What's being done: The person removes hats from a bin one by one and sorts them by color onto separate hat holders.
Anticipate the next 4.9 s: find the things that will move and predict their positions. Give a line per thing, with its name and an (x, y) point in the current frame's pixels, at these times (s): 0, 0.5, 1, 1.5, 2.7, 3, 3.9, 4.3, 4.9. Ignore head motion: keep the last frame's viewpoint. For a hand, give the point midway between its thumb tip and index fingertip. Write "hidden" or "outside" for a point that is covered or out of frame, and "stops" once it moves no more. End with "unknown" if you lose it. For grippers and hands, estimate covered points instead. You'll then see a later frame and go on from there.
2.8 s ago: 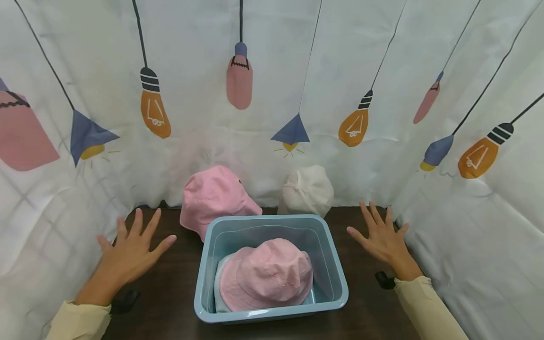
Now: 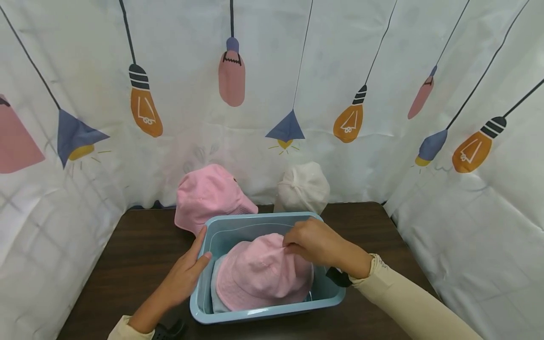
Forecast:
pink bucket hat: (264, 270) (266, 259) (264, 232) (240, 195) (195, 170) (194, 176) (202, 192) (209, 192) (208, 192)
left hand: (199, 240) (198, 241) (199, 239) (198, 240) (198, 240) (198, 240) (199, 239) (159, 217) (152, 205)
right hand: (278, 255) (280, 237) (277, 201) (252, 162) (199, 129) (199, 138) (197, 163) (240, 163) (246, 191)

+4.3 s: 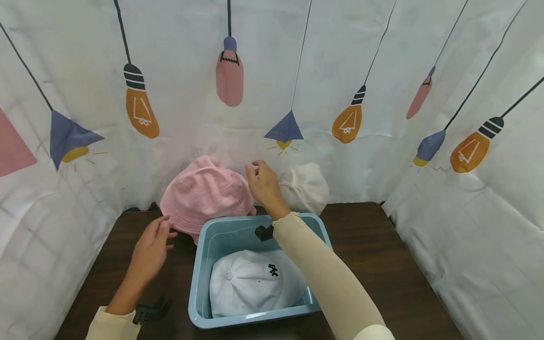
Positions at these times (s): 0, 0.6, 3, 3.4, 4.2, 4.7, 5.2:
left hand: (156, 220) (149, 208) (165, 199) (167, 202) (154, 198) (183, 235) (191, 244)
right hand: (238, 165) (245, 192) (243, 208) (243, 208) (246, 185) (221, 244) (213, 282)

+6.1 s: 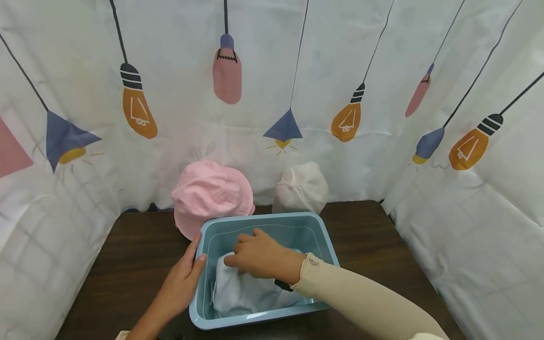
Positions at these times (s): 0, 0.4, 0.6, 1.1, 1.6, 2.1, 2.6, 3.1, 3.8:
white baseball cap with black logo: (252, 285) (253, 275) (249, 269) (266, 246) (303, 188) (320, 169) (306, 177) (302, 188) (305, 188)
left hand: (192, 243) (192, 243) (192, 243) (192, 243) (192, 243) (192, 243) (192, 244) (193, 243) (253, 197)
right hand: (226, 273) (247, 259) (252, 252) (278, 223) (327, 158) (329, 142) (302, 155) (298, 169) (346, 189)

